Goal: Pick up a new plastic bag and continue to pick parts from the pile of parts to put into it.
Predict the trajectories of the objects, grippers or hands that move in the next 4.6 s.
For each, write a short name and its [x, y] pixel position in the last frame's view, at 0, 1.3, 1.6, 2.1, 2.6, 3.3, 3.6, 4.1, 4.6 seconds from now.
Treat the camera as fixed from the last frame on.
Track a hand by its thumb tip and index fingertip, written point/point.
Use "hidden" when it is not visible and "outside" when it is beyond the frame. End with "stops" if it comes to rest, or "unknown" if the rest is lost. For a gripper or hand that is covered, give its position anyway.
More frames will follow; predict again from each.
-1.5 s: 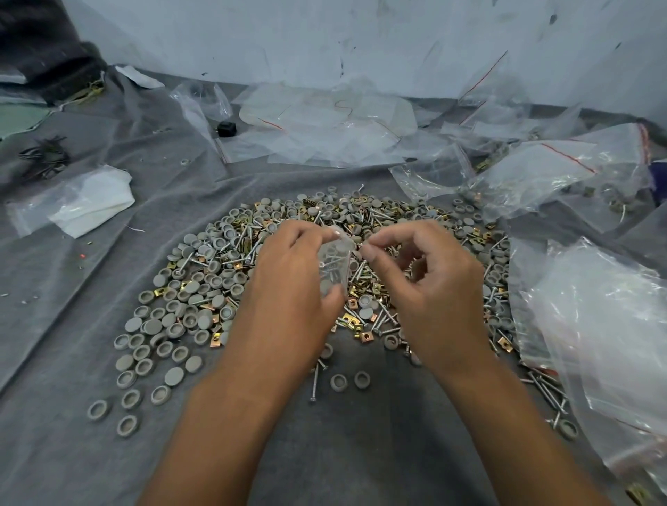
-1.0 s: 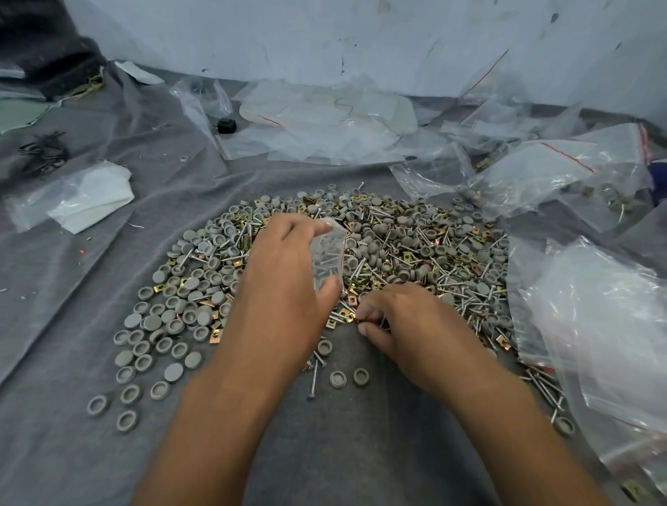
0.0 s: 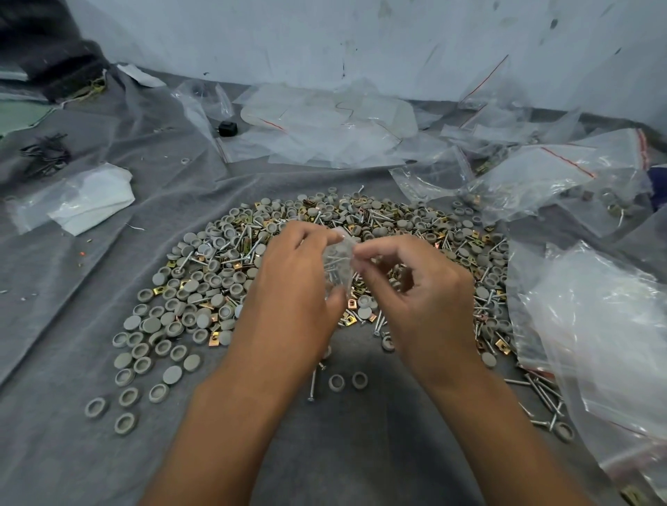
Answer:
square brass nut: hidden [371, 258] [345, 261] hidden hidden hidden hidden hidden hidden
square brass nut: hidden hidden hidden hidden hidden hidden hidden [367, 261] [343, 251]
left hand: [348, 282]/[344, 234] [340, 282]/[335, 229] [348, 285]/[352, 239] [349, 282]/[349, 233] [342, 281]/[337, 226] [340, 278]/[335, 223] [342, 278]/[335, 224] [341, 278]/[337, 228] [343, 279]/[342, 230]
right hand: [354, 258]/[357, 250] [370, 263]/[364, 250] [349, 263]/[348, 246] [354, 258]/[354, 244] [369, 296]/[366, 283] [360, 289]/[358, 276] [357, 286]/[357, 280] [371, 259]/[367, 269] [358, 244]/[346, 244]

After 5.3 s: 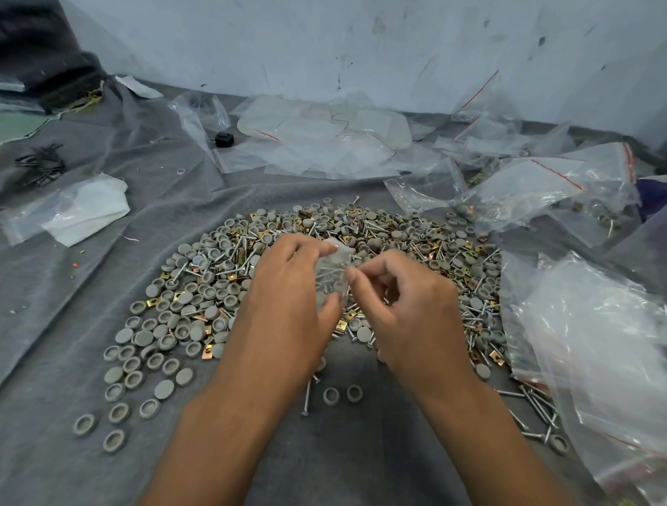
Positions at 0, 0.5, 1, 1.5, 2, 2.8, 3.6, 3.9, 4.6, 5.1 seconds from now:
clear zip bag with red seal: [330, 275] [370, 295] [382, 294] [386, 297] [400, 302] [397, 309] [388, 300] [410, 289] [391, 295] [409, 295]
left hand: [343, 287]/[336, 245] [362, 270]/[373, 253] [405, 272]/[365, 237] [390, 249]/[350, 222] [403, 270]/[365, 231] [410, 270]/[375, 235] [369, 259]/[348, 255] [399, 270]/[358, 223] [394, 271]/[374, 229] [388, 270]/[361, 231]
right hand: [351, 269]/[357, 283] [402, 242]/[403, 211] [413, 254]/[399, 256] [423, 264]/[420, 260] [437, 260]/[420, 260] [414, 266]/[404, 265] [418, 261]/[406, 263] [436, 254]/[420, 253] [398, 276]/[421, 247] [426, 259]/[456, 229]

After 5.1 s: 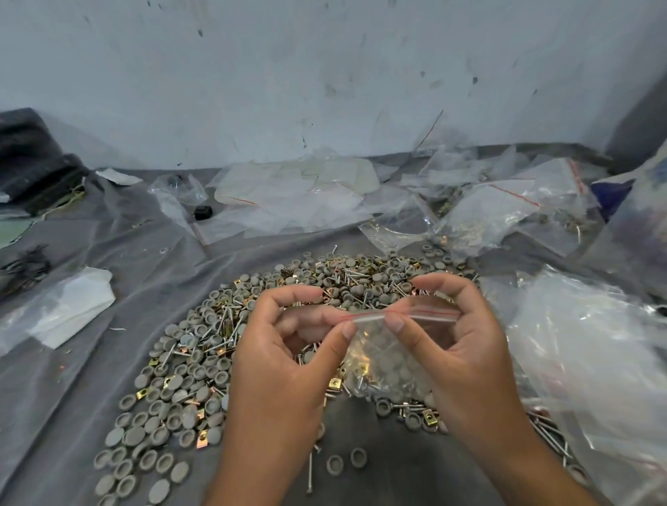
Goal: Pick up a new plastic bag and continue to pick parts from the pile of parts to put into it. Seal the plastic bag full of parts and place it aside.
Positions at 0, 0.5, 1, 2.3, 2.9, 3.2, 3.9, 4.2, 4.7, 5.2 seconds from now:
clear zip bag with red seal: [381, 355] [380, 362] [387, 371] [378, 366] [376, 375] [378, 376] hidden hidden hidden hidden
clear zip bag with red seal: hidden hidden hidden hidden hidden hidden hidden hidden [539, 361] [372, 340]
left hand: [358, 332]/[326, 298] [370, 334]/[332, 300] [378, 337]/[339, 306] [383, 350]/[344, 304] [387, 349]/[349, 307] [383, 360]/[340, 336] [277, 301]/[264, 293] [265, 300]/[261, 287] [390, 356]/[370, 335] [349, 341]/[342, 357]
right hand: [390, 317]/[414, 282] [387, 326]/[407, 285] [376, 336]/[397, 287] [389, 336]/[404, 303] [382, 342]/[401, 309] [382, 347]/[389, 307] [515, 143]/[530, 139] [542, 401]/[554, 370] [505, 306]/[503, 316] [379, 326]/[385, 316]

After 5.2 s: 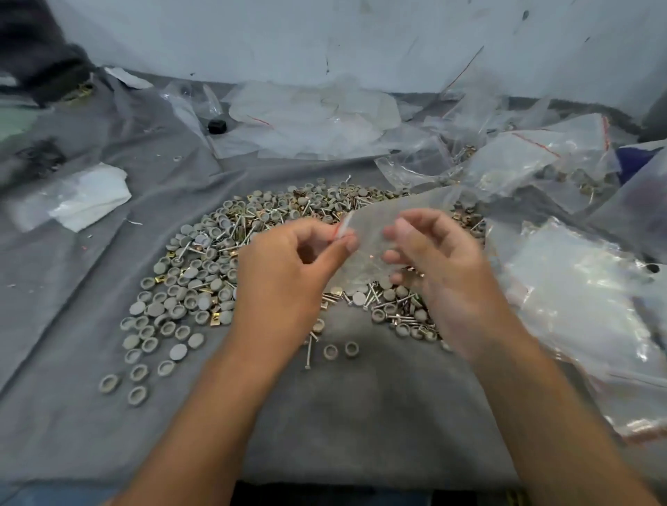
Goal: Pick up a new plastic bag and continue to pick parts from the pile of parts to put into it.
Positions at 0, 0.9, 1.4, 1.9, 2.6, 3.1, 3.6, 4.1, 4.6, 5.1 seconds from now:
clear zip bag with red seal: [384, 238] [330, 249] [338, 229] [336, 233] [325, 234] [323, 242] [331, 228] [320, 231] [323, 235] [328, 244]
gray plastic cap: [351, 348] [351, 348] [351, 348] [351, 348] [347, 345] [342, 345] [339, 262] hidden hidden hidden
gray plastic cap: [330, 352] [330, 352] [330, 352] [330, 352] [330, 352] [329, 349] [330, 261] hidden hidden hidden
left hand: [362, 236]/[354, 250] [305, 232]/[312, 231] [342, 257]/[344, 210] [294, 227]/[304, 204] [323, 261]/[323, 215] [315, 257]/[321, 243] [337, 279]/[345, 248] [321, 259]/[328, 209] [314, 263]/[326, 215] [332, 267]/[330, 214]
right hand: [393, 223]/[397, 221] [363, 235]/[359, 233] [327, 250]/[346, 229] [360, 268]/[372, 297] [329, 343]/[337, 338] [316, 342]/[325, 335] [336, 266]/[337, 247] [363, 292]/[367, 270] [355, 286]/[350, 275] [346, 285]/[347, 277]

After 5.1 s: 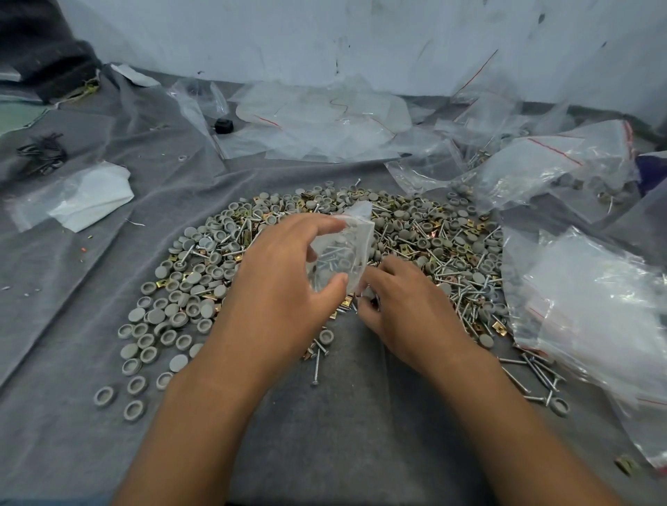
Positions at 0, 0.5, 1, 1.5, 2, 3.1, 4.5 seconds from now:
clear zip bag with red seal: [342, 252] [335, 246] [348, 261] [349, 259] [346, 260] [352, 264] [340, 254]
left hand: [346, 278]/[345, 220] [333, 278]/[326, 216] [360, 280]/[351, 226] [358, 281]/[347, 218] [353, 285]/[344, 222] [366, 285]/[355, 228] [352, 277]/[339, 213]
right hand: [358, 295]/[358, 287] [368, 270]/[371, 270] [372, 248]/[368, 234] [369, 306]/[371, 295] [361, 295]/[367, 291] [365, 250]/[368, 232] [367, 307]/[377, 318]

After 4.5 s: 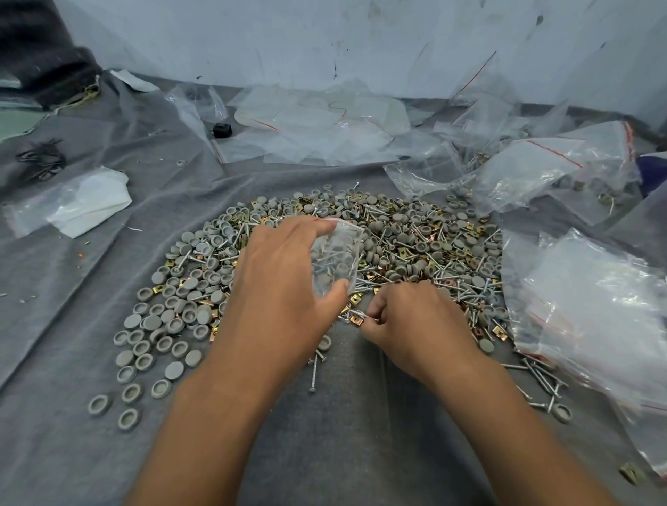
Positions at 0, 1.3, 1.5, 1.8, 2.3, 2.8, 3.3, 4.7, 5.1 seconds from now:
silver screw: hidden hidden hidden hidden [384, 315] [388, 250] [383, 255] hidden hidden
right hand: [365, 311]/[375, 323] [371, 312]/[380, 298] [373, 308]/[373, 304] [376, 312]/[375, 308] [372, 314]/[373, 314] [385, 254]/[383, 248] [380, 255]/[384, 244] [377, 242]/[367, 235] [379, 255]/[378, 248]

